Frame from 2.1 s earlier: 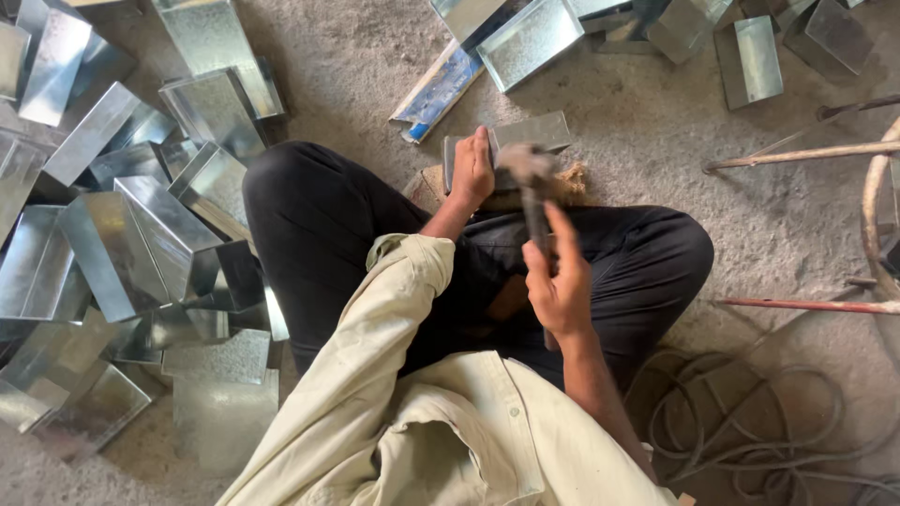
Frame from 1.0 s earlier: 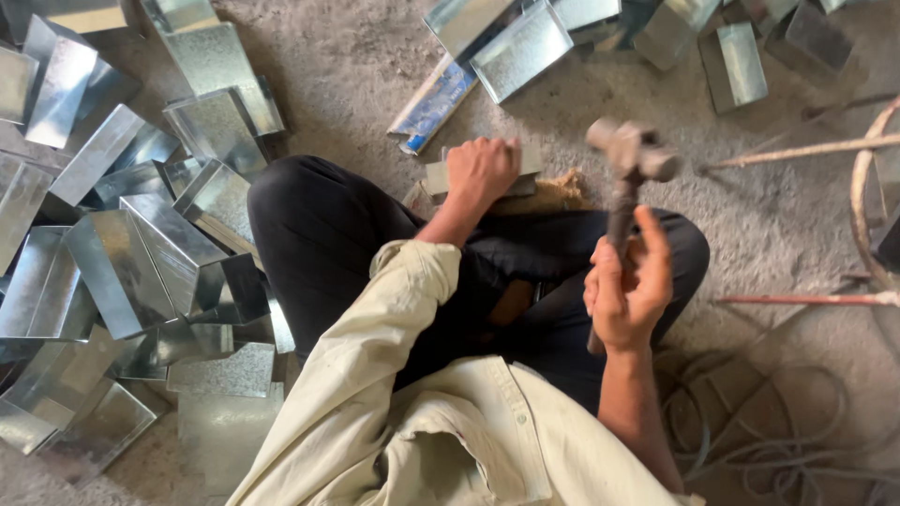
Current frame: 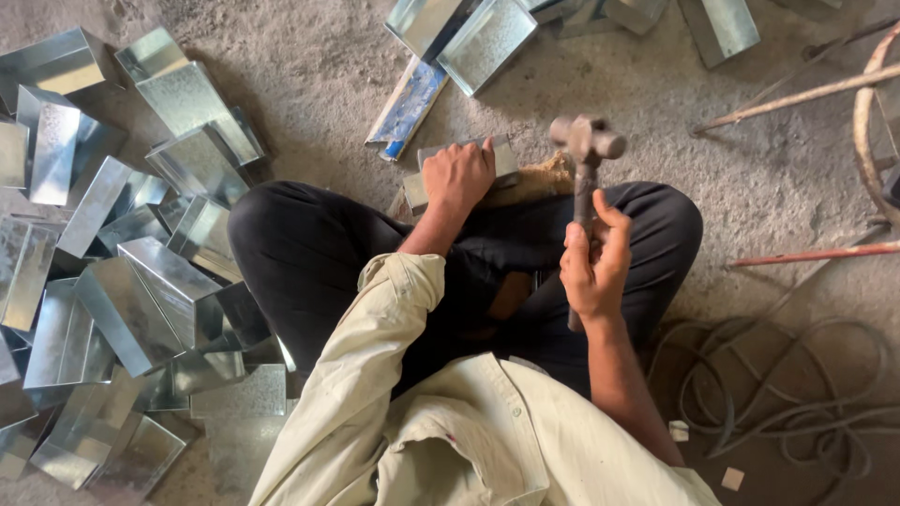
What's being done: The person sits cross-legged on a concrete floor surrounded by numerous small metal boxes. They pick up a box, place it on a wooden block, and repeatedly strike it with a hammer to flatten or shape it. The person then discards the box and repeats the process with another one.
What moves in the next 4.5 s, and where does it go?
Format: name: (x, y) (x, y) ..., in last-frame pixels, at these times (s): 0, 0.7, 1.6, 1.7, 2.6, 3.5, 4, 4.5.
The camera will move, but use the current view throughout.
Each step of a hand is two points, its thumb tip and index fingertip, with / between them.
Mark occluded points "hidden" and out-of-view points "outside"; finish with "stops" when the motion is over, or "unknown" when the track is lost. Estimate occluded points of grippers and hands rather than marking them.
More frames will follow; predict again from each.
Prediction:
ball-peen hammer: (584, 197) (542, 190) (535, 221) (537, 220) (546, 175) (558, 165) (481, 160) (524, 142)
small sheet-metal box: (460, 171) (455, 176) (450, 155) (458, 170) (443, 156) (446, 148) (491, 129) (481, 134)
left hand: (489, 141)/(472, 168) (486, 144)/(468, 168) (472, 162)/(486, 135) (464, 175)/(497, 147) (464, 148)/(473, 123) (462, 136)/(462, 121) (466, 154)/(455, 123) (465, 138)/(462, 120)
right hand: (571, 230)/(587, 200) (544, 211)/(551, 180) (531, 234)/(537, 205) (533, 237)/(540, 209) (540, 199)/(554, 167) (551, 197)/(562, 162) (493, 178)/(492, 143) (526, 186)/(537, 144)

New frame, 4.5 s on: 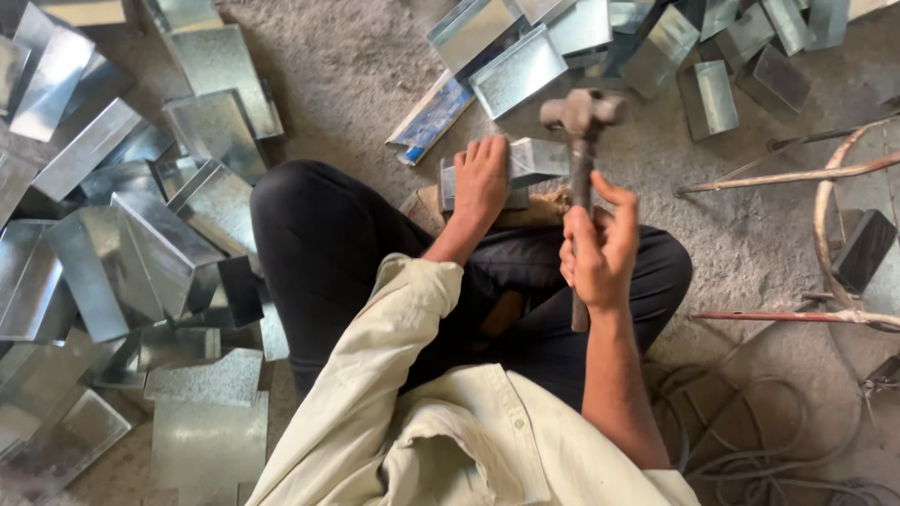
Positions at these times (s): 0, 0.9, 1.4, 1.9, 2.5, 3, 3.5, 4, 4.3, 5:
ball-peen hammer: (582, 176) (552, 238) (692, 253) (640, 216) (557, 231) (545, 240) (545, 255) stops
small sheet-metal box: (517, 163) (482, 167) (480, 178) (476, 179) (469, 152) (481, 178) hidden hidden hidden hidden
small sheet-metal box: (103, 273) (103, 273) (103, 273) (103, 273) (103, 273) (103, 273) (103, 273) (97, 272) (117, 262) (481, 187)
left hand: (501, 163)/(503, 147) (505, 206)/(495, 187) (515, 150)/(486, 171) (510, 154)/(483, 178) (495, 175)/(485, 171) (458, 184)/(440, 150) (538, 145)/(523, 58) (124, 285)/(53, 301) (151, 275)/(107, 270) (488, 224)/(483, 212)
right hand: (576, 216)/(593, 180) (548, 253)/(559, 231) (647, 276)/(688, 273) (618, 251)/(639, 231) (553, 241)/(562, 223) (537, 247)/(546, 229) (539, 261)/(550, 243) (536, 259)/(553, 239) (543, 266)/(559, 247) (541, 265)/(555, 243)

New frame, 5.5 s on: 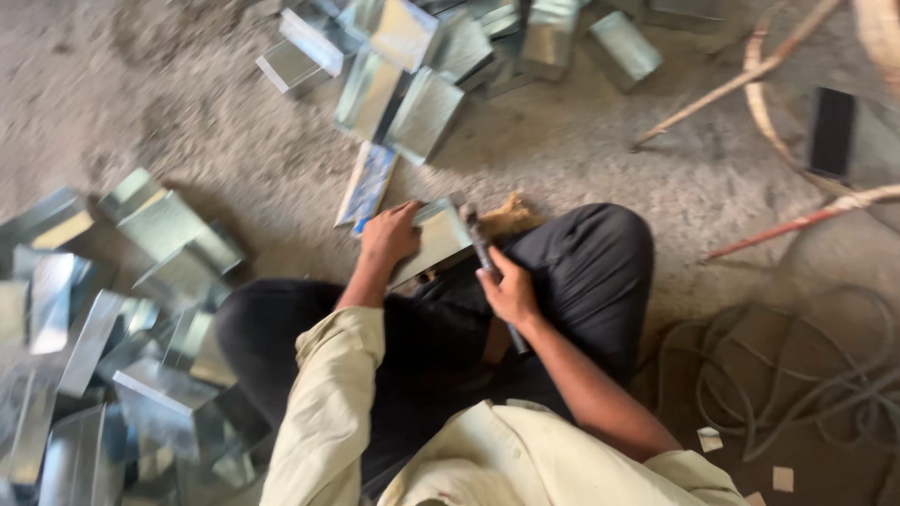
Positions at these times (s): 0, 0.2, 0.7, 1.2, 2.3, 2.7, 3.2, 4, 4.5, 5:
ball-peen hammer: (487, 260) (491, 249) (489, 235) (486, 226) (427, 227) (430, 230) (490, 212) (483, 232) (501, 243) (485, 248)
small sheet-metal box: (426, 242) (427, 243) (418, 231) (410, 228) (446, 193) (447, 195) (413, 229) (412, 233) (408, 214) (409, 208)
left hand: (418, 233)/(422, 203) (408, 230)/(430, 205) (412, 218)/(420, 197) (425, 220)/(424, 204) (428, 224)/(410, 200) (427, 224)/(406, 198) (420, 219)/(420, 207) (416, 227)/(417, 210) (450, 241)/(423, 220) (445, 232)/(424, 226)
right hand: (481, 269)/(492, 246) (486, 266)/(497, 239) (485, 251)/(496, 223) (484, 246)/(492, 211) (436, 251)/(421, 213) (442, 251)/(428, 214) (493, 245)/(500, 210) (486, 248)/(484, 225) (501, 263)/(504, 236) (483, 258)/(485, 236)

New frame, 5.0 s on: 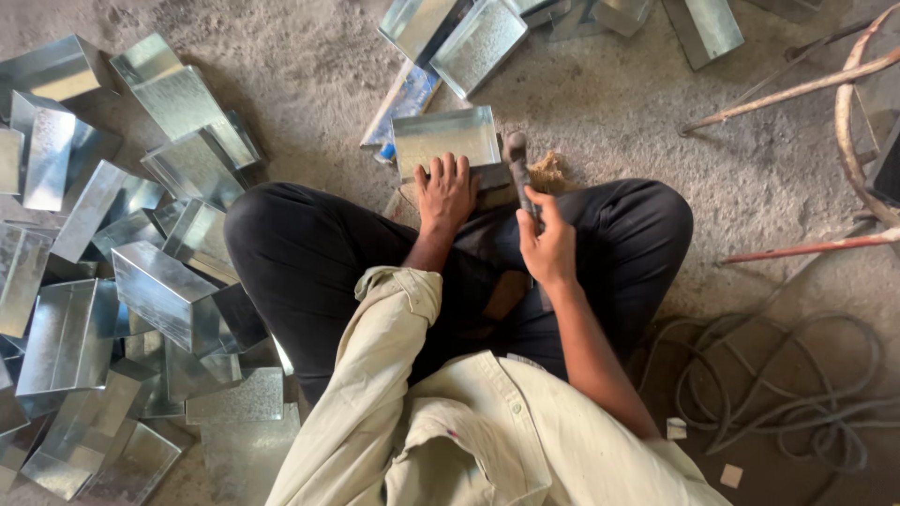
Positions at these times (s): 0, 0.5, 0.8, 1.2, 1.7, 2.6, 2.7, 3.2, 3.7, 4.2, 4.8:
ball-peen hammer: (526, 200) (638, 209) (559, 199) (529, 206) (537, 227) (529, 186) (513, 189) (638, 152) (554, 164) (568, 143) (475, 166)
small sheet-metal box: (446, 143) (441, 167) (439, 168) (439, 169) (438, 151) (461, 190) (460, 187) (445, 161) (444, 166) (479, 141) (485, 140)
left hand: (478, 177)/(458, 166) (461, 132)/(446, 158) (460, 135)/(445, 163) (461, 134)/(446, 161) (461, 167)/(463, 152) (447, 166)/(467, 150) (448, 168)/(467, 151) (460, 150)/(464, 131) (460, 150)/(460, 144) (457, 166)/(447, 137) (459, 165)/(446, 136)
right hand: (521, 209)/(529, 187) (592, 238)/(626, 225) (551, 215)/(561, 193) (524, 220)/(530, 200) (534, 241)/(537, 224) (526, 219)/(535, 201) (512, 204)/(515, 185) (614, 208)/(637, 189) (543, 191)/(550, 173) (570, 198)/(585, 168) (486, 191)/(481, 171)

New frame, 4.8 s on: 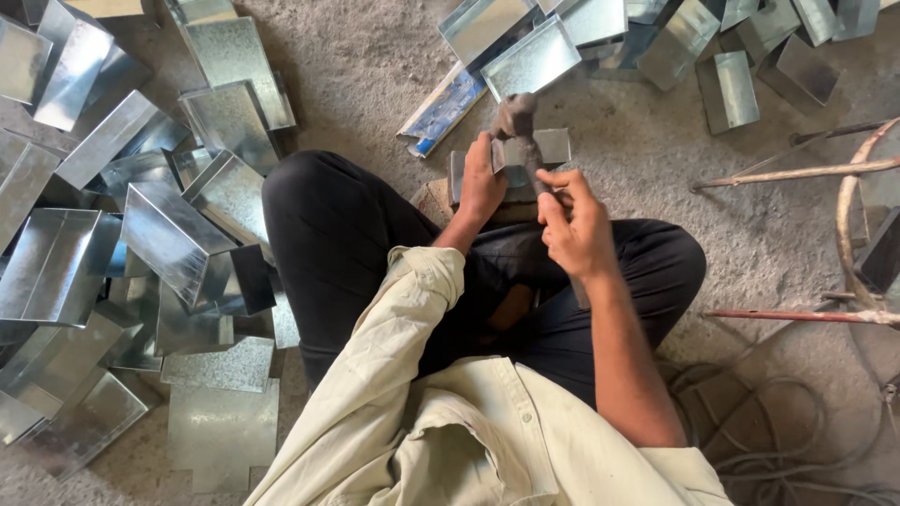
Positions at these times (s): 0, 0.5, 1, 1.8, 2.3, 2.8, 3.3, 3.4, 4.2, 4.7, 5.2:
ball-peen hammer: (537, 171) (643, 177) (615, 202) (719, 262) (604, 232) (597, 233) (583, 224) (581, 233) (599, 238) (608, 252) (560, 225)
small sheet-metal box: (532, 150) (483, 172) (489, 150) (502, 182) (492, 173) (492, 171) (492, 168) (489, 168) (519, 155) (535, 158) (538, 151)
left hand: (500, 169)/(495, 138) (494, 152)/(499, 134) (518, 195)/(511, 171) (542, 165)/(518, 169) (528, 154)/(513, 167) (530, 152)/(512, 169) (530, 149)/(512, 168) (529, 149)/(510, 167) (491, 148)/(496, 142) (493, 141)/(500, 172) (498, 137)/(504, 162)
right hand: (543, 198)/(541, 178) (633, 220)/(657, 195) (597, 234)/(626, 204) (663, 314)/(776, 295) (589, 253)/(617, 221) (587, 248)/(604, 215) (589, 252)/(612, 222) (573, 247)/(589, 215) (585, 281)/(624, 239) (585, 286)/(625, 244) (552, 250)/(568, 204)

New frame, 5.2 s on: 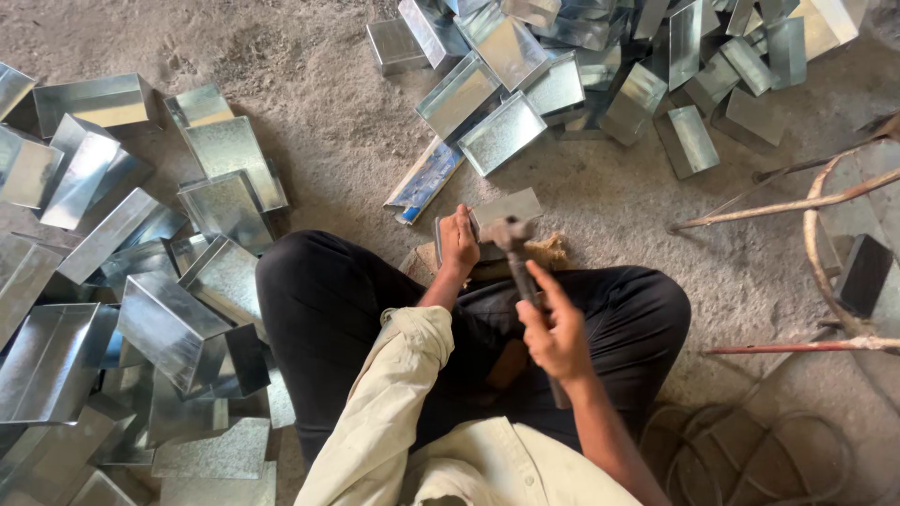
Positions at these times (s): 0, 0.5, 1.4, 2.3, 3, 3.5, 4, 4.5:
ball-peen hammer: (526, 281) (564, 283) (528, 268) (516, 266) (518, 273) (524, 273) (523, 267) (519, 250)
small sheet-metal box: (503, 212) (451, 228) (458, 238) hidden hidden hidden hidden hidden
small sheet-metal box: (176, 330) (176, 330) (176, 330) (176, 330) (171, 330) (68, 321) (434, 193) (459, 240)
left hand: (465, 204)/(474, 226) (489, 235)/(485, 220) (433, 221)/(426, 211) (255, 260)/(223, 239) (185, 343)/(108, 346) (196, 322)/(77, 369) (405, 200)/(410, 159) (452, 214)/(474, 204)
right hand: (522, 305)/(531, 261) (558, 300)/(572, 262) (521, 267)/(531, 241) (507, 266)/(522, 243) (506, 272)/(520, 253) (510, 274)/(528, 253) (510, 269)/(530, 246) (507, 260)/(531, 229)

